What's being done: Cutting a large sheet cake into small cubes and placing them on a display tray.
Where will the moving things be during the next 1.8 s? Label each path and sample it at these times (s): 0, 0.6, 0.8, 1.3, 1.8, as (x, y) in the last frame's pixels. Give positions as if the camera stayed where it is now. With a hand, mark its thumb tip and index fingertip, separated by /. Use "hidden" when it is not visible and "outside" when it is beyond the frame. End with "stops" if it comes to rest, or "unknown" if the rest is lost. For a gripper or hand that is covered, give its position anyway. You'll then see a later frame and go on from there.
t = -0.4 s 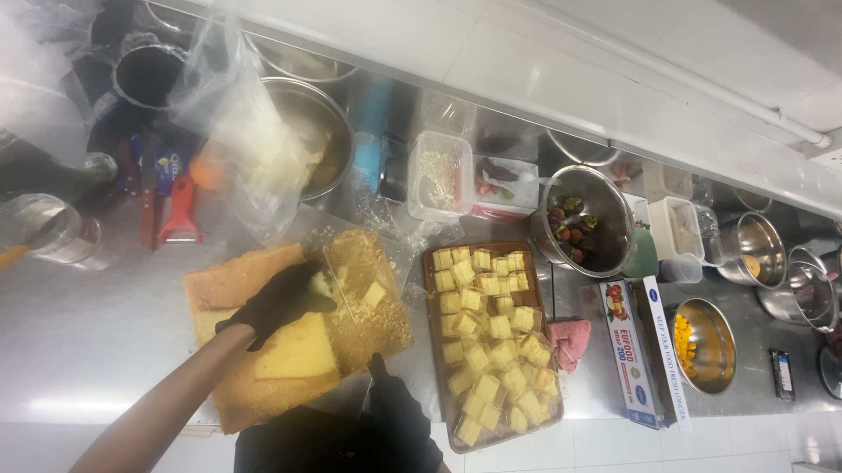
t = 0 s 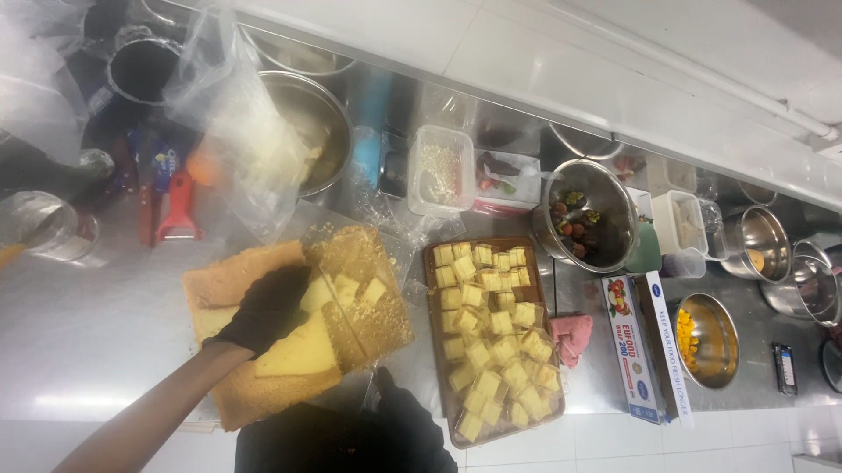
left hand: (302, 311)/(304, 279) (310, 306)/(303, 281) (311, 303)/(303, 286) (309, 301)/(298, 281) (298, 319)/(282, 289)

